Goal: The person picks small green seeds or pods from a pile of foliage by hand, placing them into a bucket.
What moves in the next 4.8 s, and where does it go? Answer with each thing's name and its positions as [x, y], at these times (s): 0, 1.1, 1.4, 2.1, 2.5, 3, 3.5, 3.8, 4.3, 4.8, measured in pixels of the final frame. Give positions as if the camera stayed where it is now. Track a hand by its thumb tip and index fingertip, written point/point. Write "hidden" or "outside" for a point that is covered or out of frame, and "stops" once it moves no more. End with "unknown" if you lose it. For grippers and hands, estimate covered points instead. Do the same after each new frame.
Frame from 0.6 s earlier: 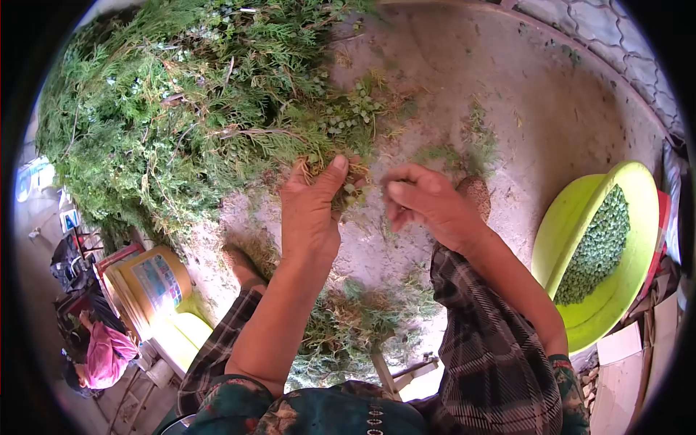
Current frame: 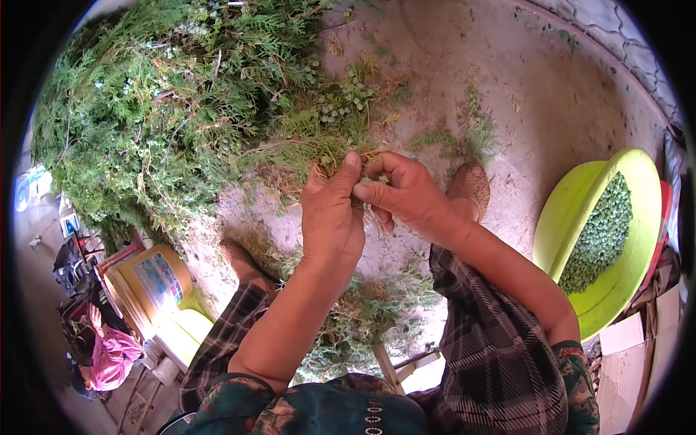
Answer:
green and brown cypress sprig: [332, 158] [356, 169] [356, 172] hidden hidden hidden hidden hidden hidden hidden
handful of green seed pods: hidden hidden hidden [444, 183] [435, 191] [421, 211] [417, 209] [422, 214] [421, 211] hidden
leafy green cypress sprig with pods: hidden hidden hidden hidden hidden hidden hidden hidden [277, 141] [337, 169]
left hand: [351, 156]/[349, 152] [381, 186]/[382, 186] [373, 196]/[377, 194] [355, 328]/[361, 324] [369, 188]/[371, 179] [381, 199]/[380, 185] [385, 199]/[385, 190] [329, 158]/[317, 150] [274, 151]/[275, 145] [328, 180]/[340, 170]
right hand: [360, 188]/[367, 184] [379, 187]/[383, 172] [394, 185]/[387, 187] [443, 153]/[435, 171] [430, 161]/[426, 180] [411, 185]/[409, 201] [410, 183]/[402, 201] [407, 191]/[408, 207] [408, 183]/[409, 202] [378, 163]/[367, 152]

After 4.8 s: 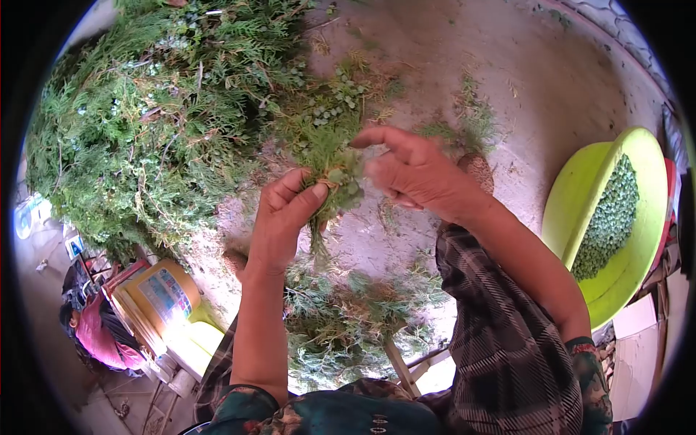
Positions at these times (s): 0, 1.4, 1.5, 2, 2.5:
leafy green cypress sprig with pods: [329, 174] [383, 207] [379, 226] [353, 220] [364, 223]
left hand: [321, 186]/[333, 175] [376, 225]/[380, 229] [365, 233]/[368, 236] [336, 223]/[343, 219] [354, 225]/[357, 221]
right hand: [371, 165]/[360, 153] [383, 238]/[395, 214] [403, 235]/[413, 220] [630, 187]/[636, 165] [477, 145]/[470, 148]

